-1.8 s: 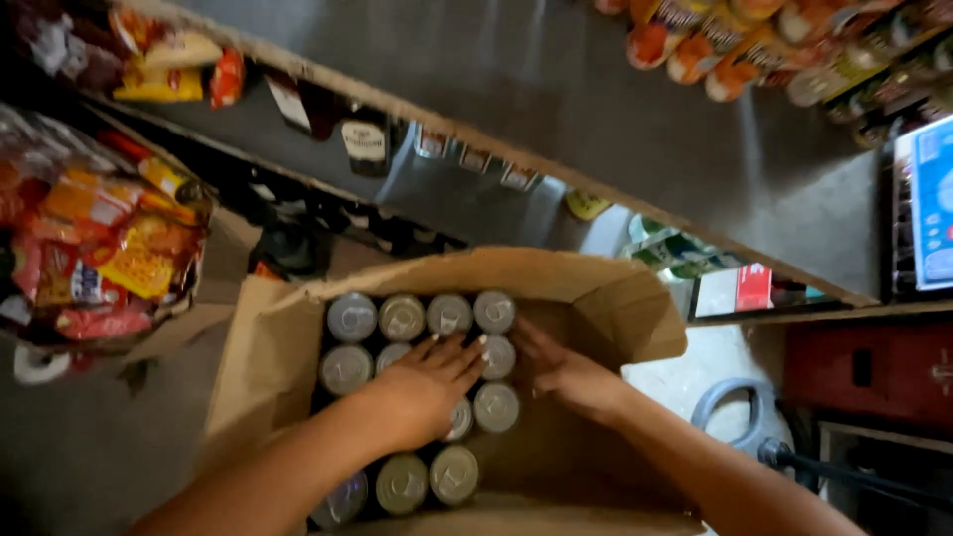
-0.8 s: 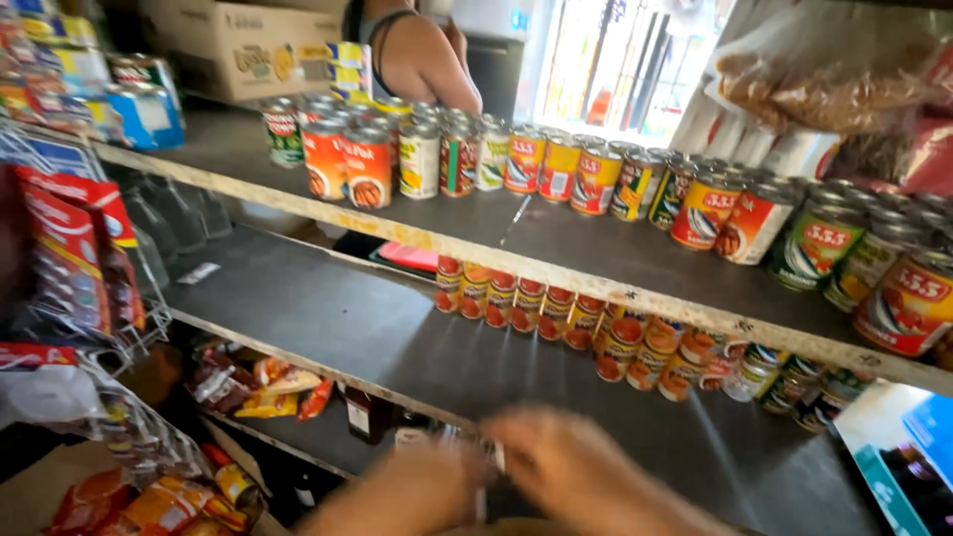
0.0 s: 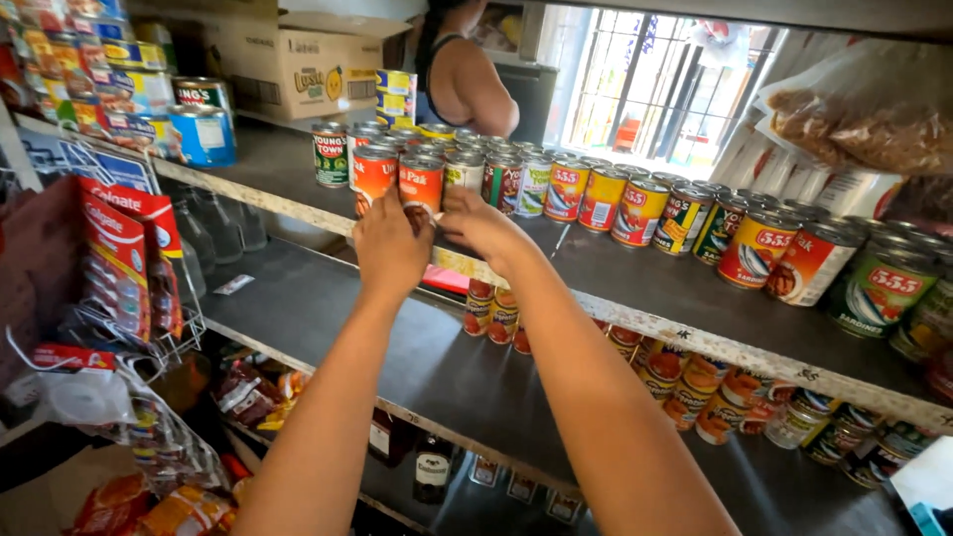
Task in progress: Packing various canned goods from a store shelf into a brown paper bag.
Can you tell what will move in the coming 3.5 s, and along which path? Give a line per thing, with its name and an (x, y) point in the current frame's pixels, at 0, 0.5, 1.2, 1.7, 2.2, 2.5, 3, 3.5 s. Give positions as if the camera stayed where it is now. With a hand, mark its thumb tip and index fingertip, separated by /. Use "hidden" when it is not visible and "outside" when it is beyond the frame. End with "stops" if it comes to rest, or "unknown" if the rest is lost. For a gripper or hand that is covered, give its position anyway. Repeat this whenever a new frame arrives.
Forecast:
orange Uni-Pak can: (421, 188) (451, 204) (553, 391) outside outside outside outside outside
left hand: (430, 225)/(395, 188) (447, 243)/(423, 201) (549, 449)/(520, 370) outside outside outside outside outside
right hand: (439, 220)/(438, 199) (439, 218)/(470, 183) (565, 414)/(575, 349) outside outside outside outside outside

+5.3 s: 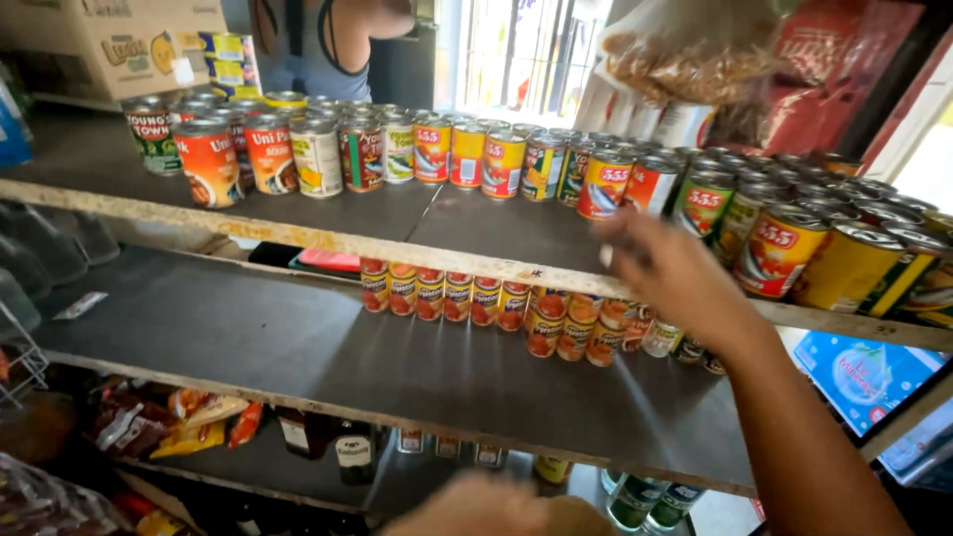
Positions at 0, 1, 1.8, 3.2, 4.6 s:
yellow and red 555 can: (605, 186) (605, 186) (611, 189) (567, 476) outside
right hand: (611, 265)/(601, 237) (641, 211)/(642, 156) (601, 217)/(627, 165) (563, 515)/(580, 435) outside

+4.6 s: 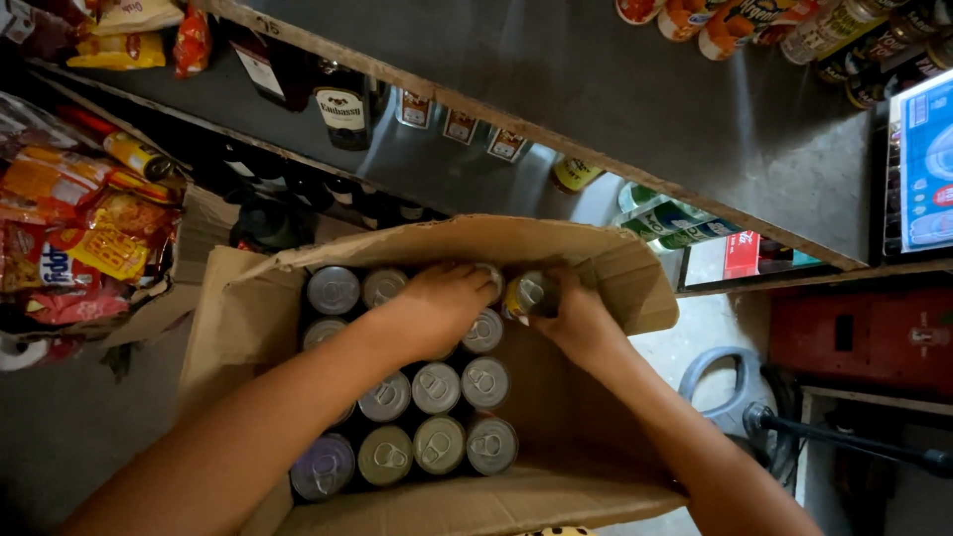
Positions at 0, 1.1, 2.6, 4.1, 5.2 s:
right hand: (532, 317)/(550, 268) (546, 311)/(549, 312) unknown

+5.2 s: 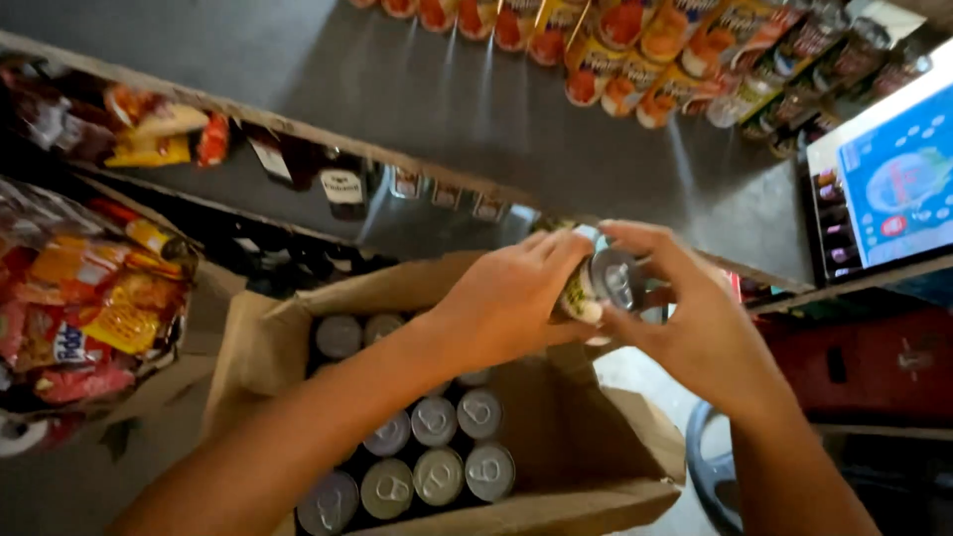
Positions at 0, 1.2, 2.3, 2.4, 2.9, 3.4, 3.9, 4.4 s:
white and yellow can: (600, 283) (515, 369) (514, 372) stops
left hand: (601, 332)/(579, 246) (487, 356)/(499, 341) (478, 355)/(505, 341) (481, 353)/(506, 341) (508, 335)/(511, 329) (512, 334)/(530, 312) outside outside
right hand: (600, 311)/(605, 228) (537, 385)/(539, 350) (523, 384)/(517, 365) (526, 381)/(518, 355) (539, 370)/(541, 320) (765, 246)/(775, 180) outside outside

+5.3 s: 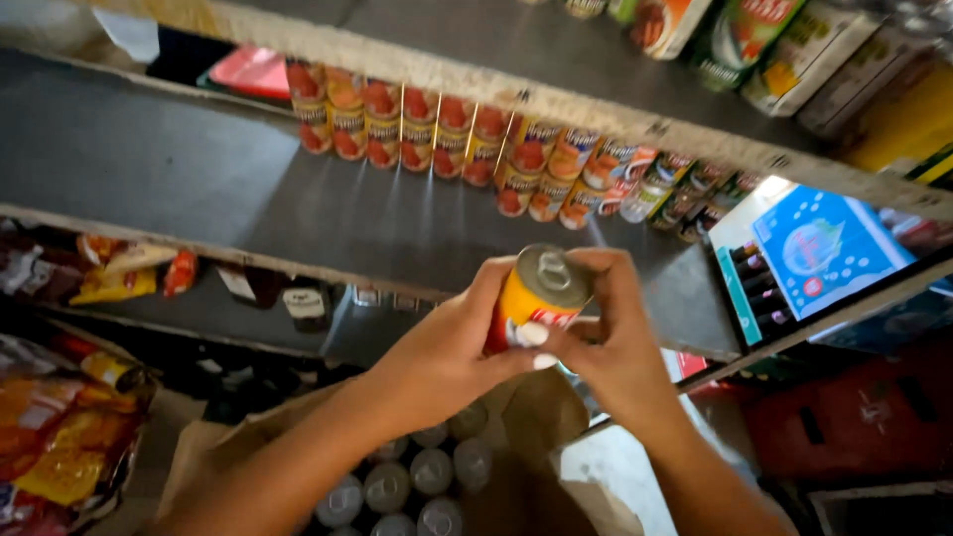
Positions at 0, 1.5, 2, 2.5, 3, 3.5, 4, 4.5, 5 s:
yellow and red 555 can: (536, 302) (465, 509) (465, 516) (467, 531) (472, 529) stops
left hand: (542, 363)/(530, 270) (442, 505)/(463, 474) (440, 484)/(464, 472) (424, 460)/(449, 435) (431, 493)/(465, 460) outside/(470, 449) (449, 531)/(474, 450) (449, 499)/(478, 439) (408, 348)/(423, 280)
right hand: (536, 329)/(568, 262) (476, 526)/(485, 466) outside/(477, 486) (480, 532)/(485, 515) (496, 532)/(497, 523) (493, 528)/(502, 525) (482, 522)/(489, 523) (485, 492)/(501, 490) (462, 339)/(455, 315)

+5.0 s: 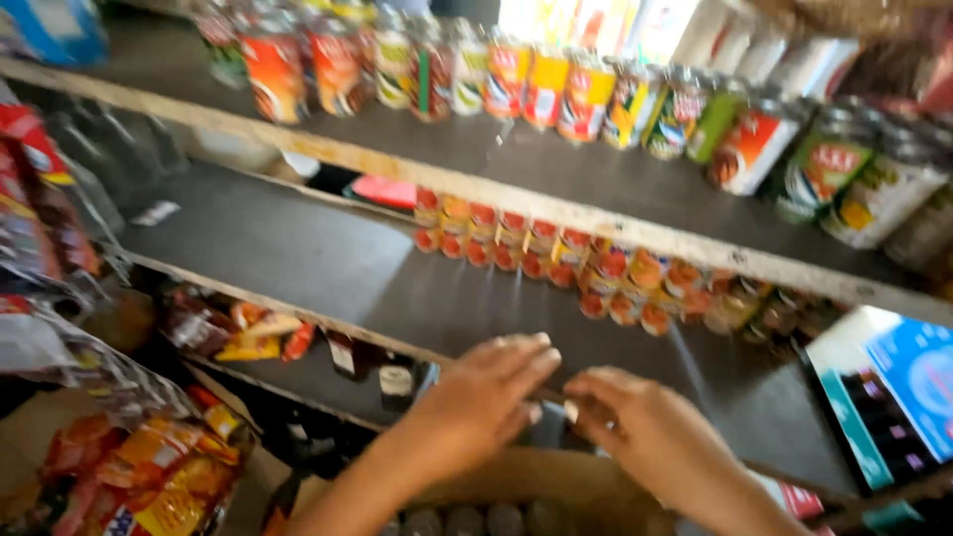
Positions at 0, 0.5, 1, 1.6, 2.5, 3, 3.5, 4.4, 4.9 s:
orange Uni-Pak can: (276, 74) (276, 74) (285, 67) (370, 89) (567, 365) outside outside outside outside
left hand: (531, 415)/(550, 359) (294, 116)/(265, 50) (290, 108)/(266, 87) (354, 116)/(340, 75) (588, 400)/(553, 326) outside/(599, 514) outside outside outside
right hand: (578, 414)/(572, 392) (430, 124)/(418, 86) (346, 119)/(335, 81) (370, 114)/(389, 72) (567, 421)/(574, 346) outside/(602, 510) outside outside outside

